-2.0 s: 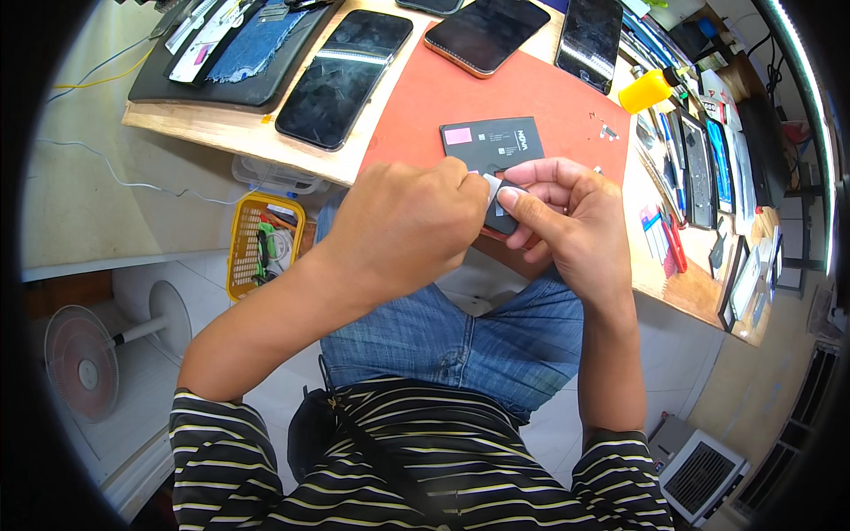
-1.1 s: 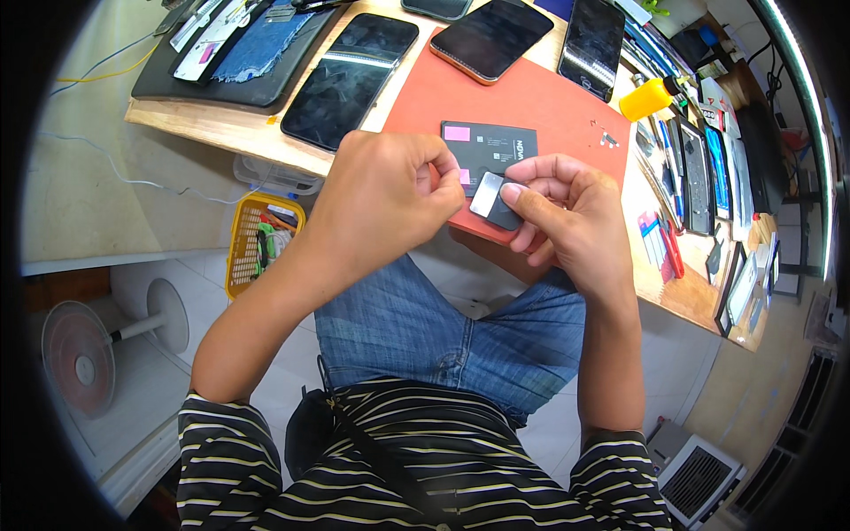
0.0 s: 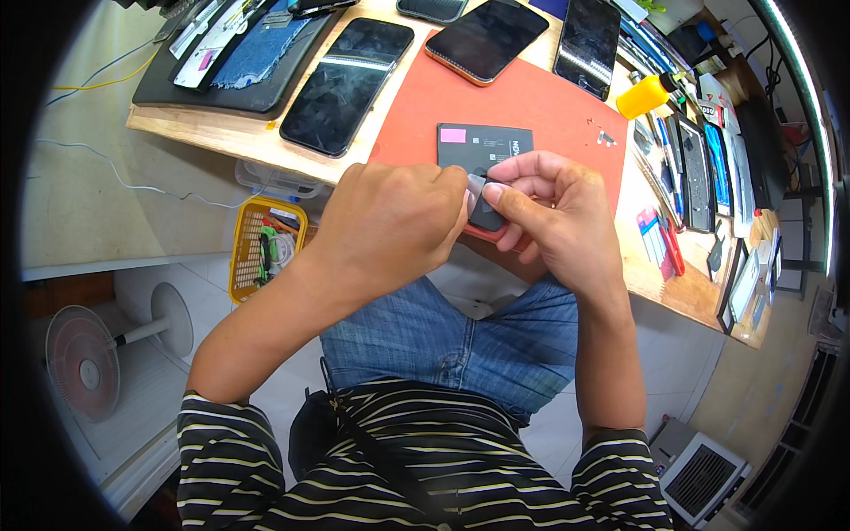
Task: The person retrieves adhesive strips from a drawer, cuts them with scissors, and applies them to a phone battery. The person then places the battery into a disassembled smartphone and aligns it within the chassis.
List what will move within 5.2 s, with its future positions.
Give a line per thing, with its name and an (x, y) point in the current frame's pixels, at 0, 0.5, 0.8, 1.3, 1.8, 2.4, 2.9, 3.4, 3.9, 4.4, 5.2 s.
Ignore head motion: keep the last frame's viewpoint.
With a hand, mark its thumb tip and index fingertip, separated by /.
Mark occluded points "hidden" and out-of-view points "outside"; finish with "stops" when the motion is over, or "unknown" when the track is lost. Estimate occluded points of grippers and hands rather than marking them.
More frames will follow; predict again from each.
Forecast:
black and silver pry blade: (486, 203) (485, 201) (485, 202) (516, 208) (517, 202) (512, 168) (559, 135) (506, 163) (498, 164) stops
small pink backing film: (459, 177) (458, 178) (438, 182) (424, 242) (462, 238) (440, 215) hidden hidden hidden hidden hidden
left hand: (453, 199)/(450, 186) (442, 180)/(440, 177) (425, 185)/(412, 189) (401, 223)/(397, 232) (465, 199)/(482, 199) (491, 198)/(509, 161) (405, 154)/(444, 180) (426, 164)/(448, 140) (419, 176)/(450, 148) (420, 171)/(450, 146) (416, 177)/(442, 153)
right hand: (490, 188)/(495, 181) (493, 187)/(498, 181) (497, 188)/(500, 181) (531, 194)/(521, 164) (535, 191)/(548, 184) (525, 187)/(526, 146) (552, 133)/(559, 114) (499, 144)/(508, 141) (491, 146)/(498, 142) stops

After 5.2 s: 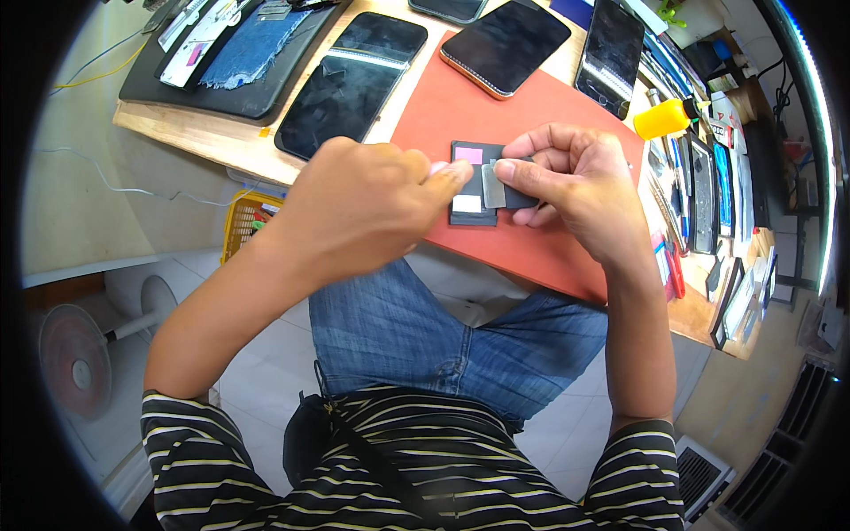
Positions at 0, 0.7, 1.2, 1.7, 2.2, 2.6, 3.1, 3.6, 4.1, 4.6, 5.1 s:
black and silver pry blade: (509, 187) (508, 184) (509, 184) (508, 184) (507, 183) (509, 183) (506, 183) (589, 186) (604, 240) stops
left hand: (425, 195)/(453, 169) (420, 186)/(454, 163) (408, 187)/(456, 155) (418, 182)/(457, 156) (457, 175)/(460, 155) (466, 169)/(459, 163) (460, 151)/(454, 151) (352, 158)/(341, 182) (573, 371)/(564, 373) (633, 374)/(624, 375) (631, 385)/(633, 338)
right hand: (504, 163)/(509, 162) (502, 159)/(508, 159) (503, 159)/(507, 159) (503, 159)/(507, 159) (501, 158)/(506, 154) (501, 158)/(505, 155) (502, 159)/(505, 159) (590, 172)/(588, 163) (635, 329)/(599, 313) (601, 354)/(599, 345) (599, 357)/(597, 338)

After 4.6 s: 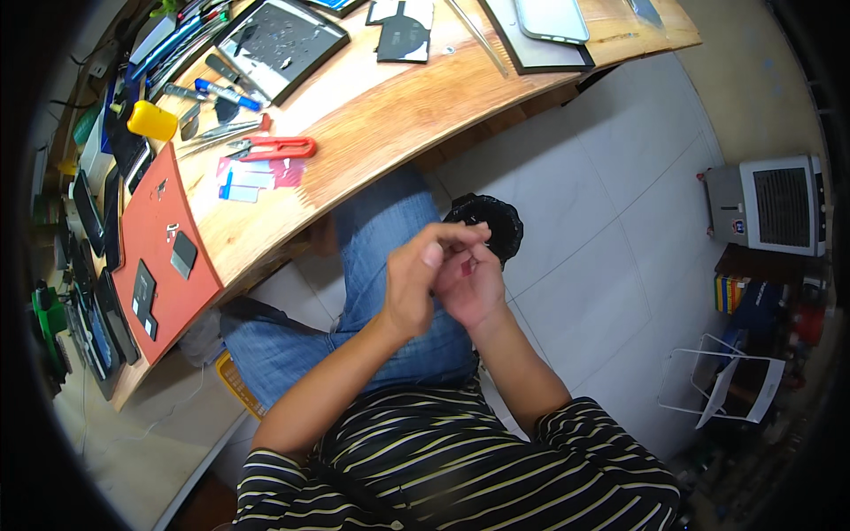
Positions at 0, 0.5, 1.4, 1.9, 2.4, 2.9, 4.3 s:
red thread snips: (272, 147) (272, 147) (272, 147) (272, 147) (261, 151) (268, 177) (185, 321)
pink and blue adhesive strip sheet: (256, 177) (256, 177) (256, 177) (256, 177) (226, 268) (177, 278) (153, 285)
left hand: (443, 252)/(472, 247) (500, 245)/(489, 176) (491, 218)/(492, 209) (291, 234)/(249, 181) (222, 291)/(199, 250) (195, 299)/(159, 279) (157, 303)/(160, 297)
right hand: (473, 230)/(449, 229) (491, 226)/(467, 214) (487, 217)/(476, 214) (488, 213)/(488, 214) (286, 160)/(287, 128) (259, 140)/(274, 123) (200, 308)/(233, 321)

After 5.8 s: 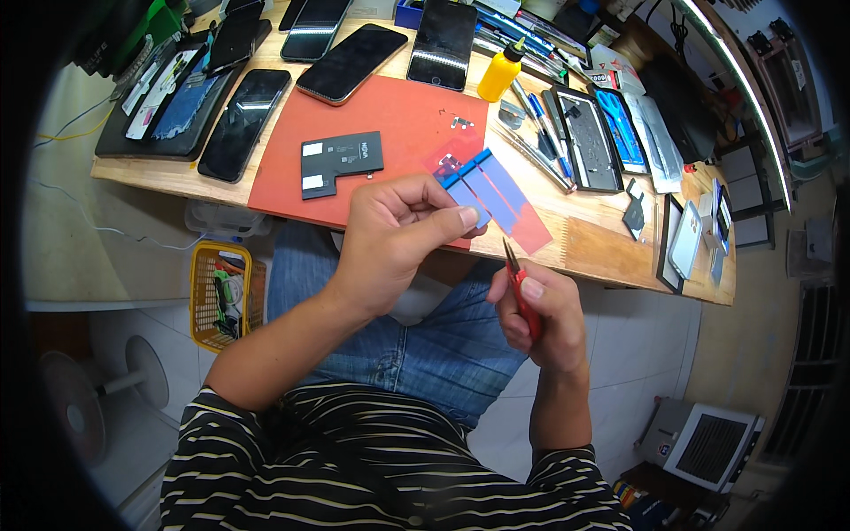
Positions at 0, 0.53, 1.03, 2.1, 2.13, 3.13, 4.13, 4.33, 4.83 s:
red thread snips: (522, 292) (517, 283) (567, 268) (566, 214) stops
pink and blue adhesive strip sheet: (486, 194) (505, 228) (487, 223) (541, 209) stops
small pink-backed adhesive strip: hidden hidden hidden (478, 266) (475, 267) (445, 265) (442, 269) (440, 266) (429, 260)
left hand: (475, 215)/(469, 222) (484, 255)/(486, 248) (468, 247)/(466, 245) (442, 265)/(451, 268) (437, 264)/(443, 264) (426, 258)/(438, 261) (423, 265)/(433, 264) (418, 261)/(429, 261) (410, 253)/(430, 260)
right hand: (528, 276)/(489, 293) (525, 267)/(490, 291) (543, 290)/(522, 267) (481, 264)/(480, 250) (483, 262)/(482, 248) (453, 255)/(451, 240) (451, 261)/(449, 246) (448, 257)/(448, 242) (425, 260)/(434, 240)

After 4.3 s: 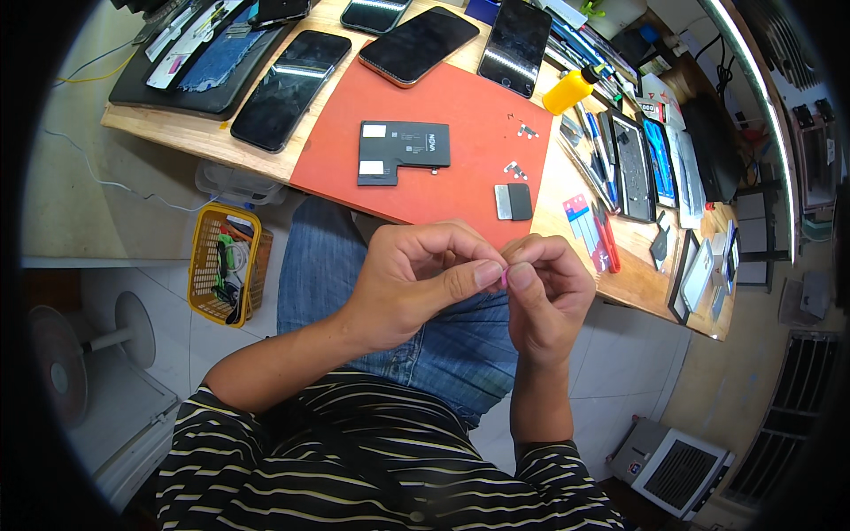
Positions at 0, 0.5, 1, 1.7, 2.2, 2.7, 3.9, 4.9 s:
small pink-backed adhesive strip: (505, 279) (495, 272) (464, 252) (450, 142) (450, 139) (449, 139) (448, 132) (428, 130)
left hand: (489, 274)/(496, 273) (481, 264)/(493, 271) (440, 235)/(456, 256) (437, 270)/(431, 266) (432, 267)/(428, 260) (425, 257)/(422, 253) (476, 304)/(479, 291) (396, 163)/(414, 103)
right hand: (515, 272)/(513, 256) (494, 272)/(505, 254) (470, 261)/(470, 247) (450, 136)/(461, 132) (449, 132)/(460, 130) (451, 137)/(452, 115) (496, 321)/(495, 309) (587, 348)/(582, 352)

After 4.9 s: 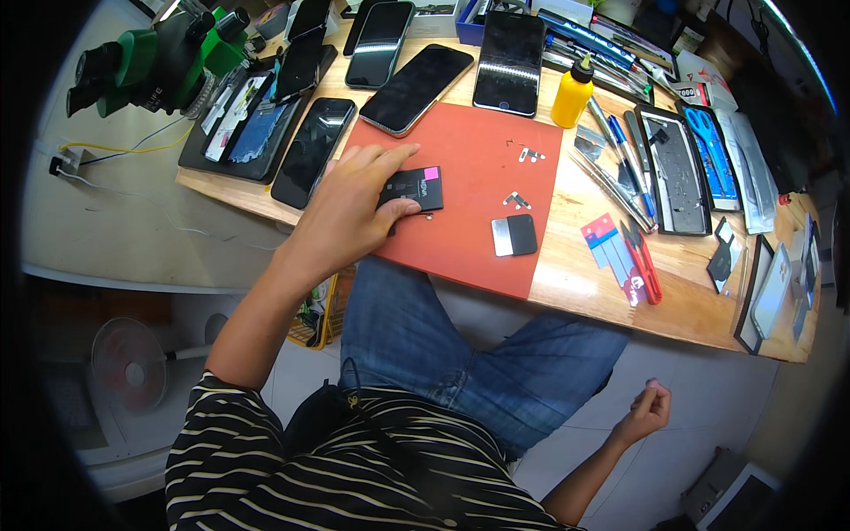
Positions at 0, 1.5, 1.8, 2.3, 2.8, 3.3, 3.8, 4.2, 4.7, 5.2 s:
black L-shaped phone battery: (402, 190) (438, 299) (437, 298) (440, 297) (453, 289) (462, 293) (461, 302) (464, 300) (472, 342) (565, 374)
black and silver pry blade: (514, 235) (473, 294) (473, 293) (474, 296) (490, 310) (493, 318) (492, 310) (505, 328) (613, 392) hidden
small pink-backed adhesive strip: (430, 173) (434, 273) (432, 272) (435, 274) (448, 287) (456, 290) (460, 297) (460, 299) hidden hidden
left hand: (409, 207)/(414, 149) (426, 282)/(457, 247) (425, 282)/(454, 244) (430, 288)/(454, 249) (454, 310)/(456, 249) (453, 319)/(463, 255) (457, 330)/(467, 263) (460, 330)/(473, 263) (455, 305)/(477, 286) (555, 353)/(561, 326)
right hand: (650, 383)/(644, 387) (460, 288)/(475, 262) (461, 287)/(474, 260) (461, 292)/(473, 265) (459, 287)/(475, 275) (464, 296)/(485, 286) (479, 301)/(502, 275) (474, 308)/(486, 294) (620, 377)/(621, 371) (590, 379)/(590, 383)

